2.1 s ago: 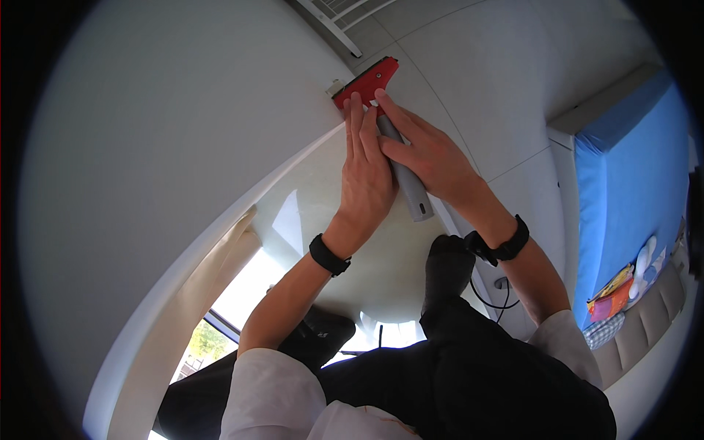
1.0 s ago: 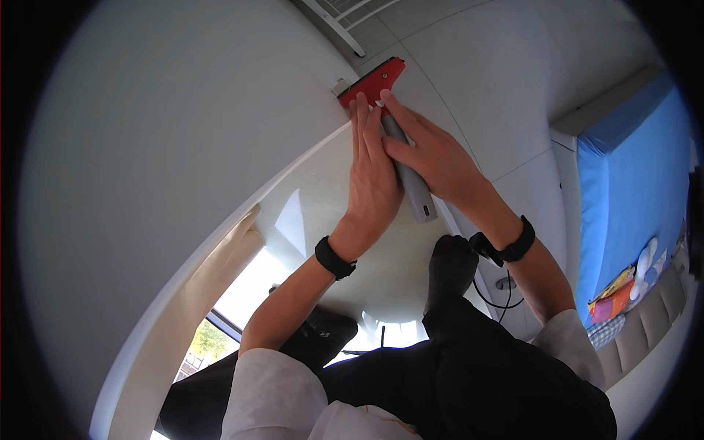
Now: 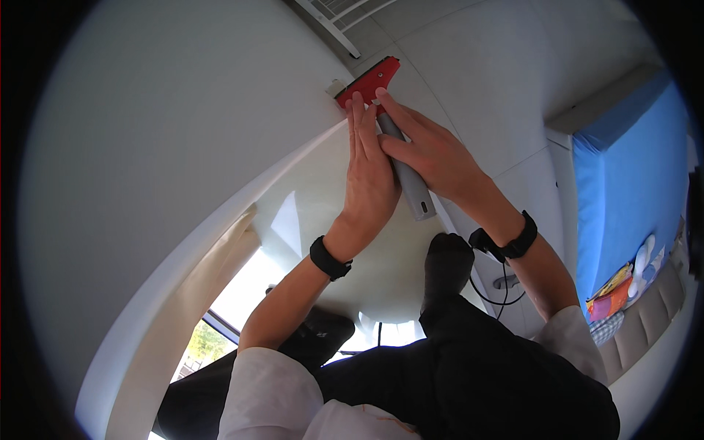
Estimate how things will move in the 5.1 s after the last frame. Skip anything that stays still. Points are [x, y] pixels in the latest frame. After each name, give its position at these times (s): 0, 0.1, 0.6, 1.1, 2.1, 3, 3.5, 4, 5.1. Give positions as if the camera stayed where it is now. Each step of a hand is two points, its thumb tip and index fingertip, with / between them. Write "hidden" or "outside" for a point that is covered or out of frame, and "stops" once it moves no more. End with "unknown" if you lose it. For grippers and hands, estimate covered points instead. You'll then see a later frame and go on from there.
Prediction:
red scraper with gray handle: [392, 130] [392, 129] [397, 138] [405, 150] [398, 141] [396, 141] [396, 143] [397, 145] [406, 155]
left hand: [392, 148]/[370, 99] [392, 145]/[370, 97] [396, 155]/[375, 104] [396, 164]/[386, 120] unknown
right hand: [395, 147]/[390, 141] [394, 146]/[389, 139] [399, 155]/[392, 148] [405, 165]/[403, 160] [400, 155]/[396, 151] [398, 155]/[395, 150] [400, 157]/[397, 153] [400, 158]/[399, 155] [408, 168]/[405, 164]

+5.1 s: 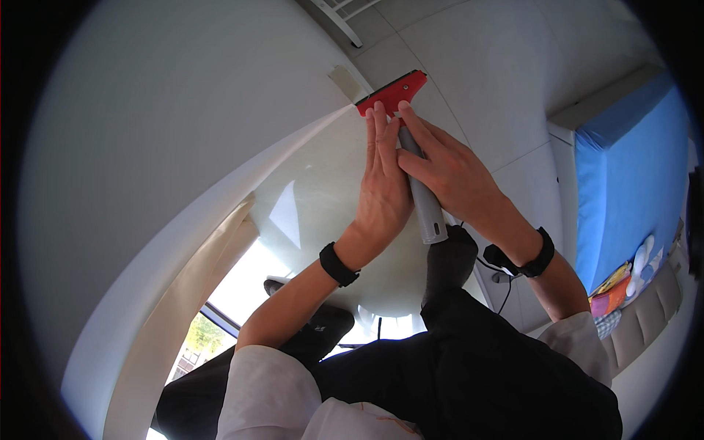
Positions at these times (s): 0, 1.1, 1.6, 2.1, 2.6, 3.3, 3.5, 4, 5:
left hand: [412, 154]/[391, 109] [402, 159]/[396, 118] [387, 158]/[390, 120] [391, 156]/[391, 119] [387, 154]/[385, 116] [384, 152]/[381, 115] [379, 150]/[380, 114] [392, 149]/[396, 114] [397, 143]/[397, 112]

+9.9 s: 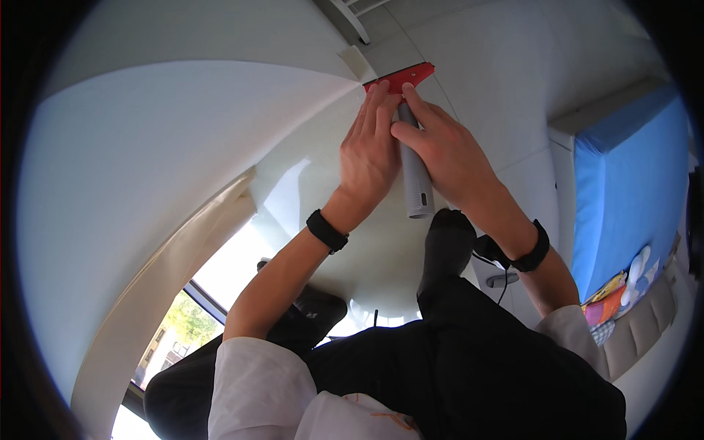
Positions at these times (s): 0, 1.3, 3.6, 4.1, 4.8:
red scraper with gray handle: [409, 123] [464, 137] [350, 167] [357, 166] [360, 158]
left hand: [393, 121]/[397, 95] [390, 132]/[395, 93] [317, 144]/[318, 123] [317, 144]/[320, 123] [316, 144]/[323, 120]
right hand: [412, 140]/[402, 127] [456, 142]/[447, 123] [335, 159]/[327, 135] [340, 152]/[329, 131] [348, 146]/[335, 126]

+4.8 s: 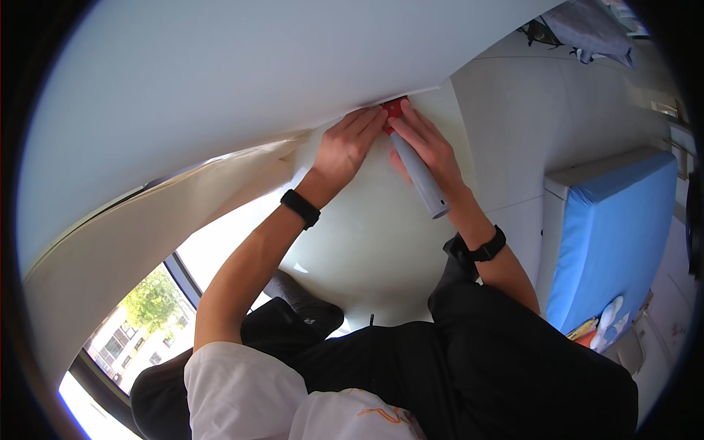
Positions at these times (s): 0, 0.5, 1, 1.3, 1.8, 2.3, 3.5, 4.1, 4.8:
red scraper with gray handle: [409, 155] [417, 156] [419, 158] [422, 158] [425, 155] [426, 155] [436, 152] stops
left hand: [368, 131]/[384, 110] [374, 132]/[390, 110] [377, 131]/[393, 111] [379, 129]/[395, 111] [381, 127]/[399, 109] [384, 126]/[400, 108] [400, 124]/[410, 107] stops
right hand: [399, 141]/[397, 118] [401, 144]/[402, 120] [406, 141]/[407, 117] [408, 142]/[408, 119] [410, 143]/[409, 117] [414, 142]/[413, 113] [423, 141]/[422, 114] [421, 142]/[420, 117] [426, 144]/[422, 117]

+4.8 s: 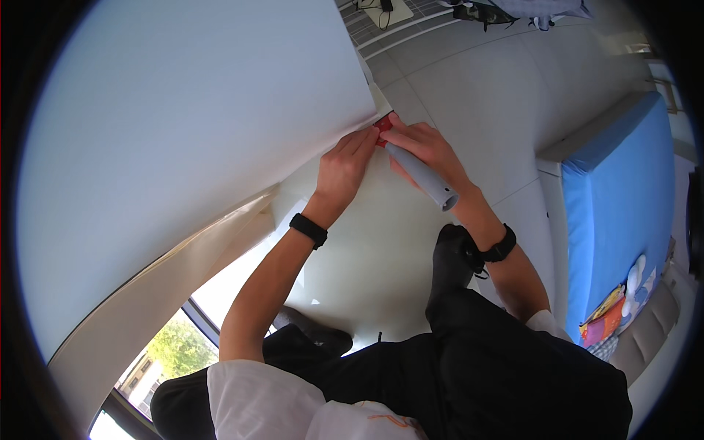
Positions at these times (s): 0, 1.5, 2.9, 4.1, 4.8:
red scraper with gray handle: [408, 162] [418, 163] [429, 160] [444, 172] [424, 201]
beige curtain: [150, 290] [150, 290] [150, 290] [150, 290] [96, 331]
left hand: [367, 145]/[374, 126] [373, 150]/[382, 129] [384, 144]/[390, 125] [388, 158]/[395, 140] [233, 257]/[224, 230]
right hand: [398, 155]/[385, 130] [407, 157]/[394, 134] [413, 153]/[402, 130] [423, 165]/[409, 147] [407, 192]/[391, 184]

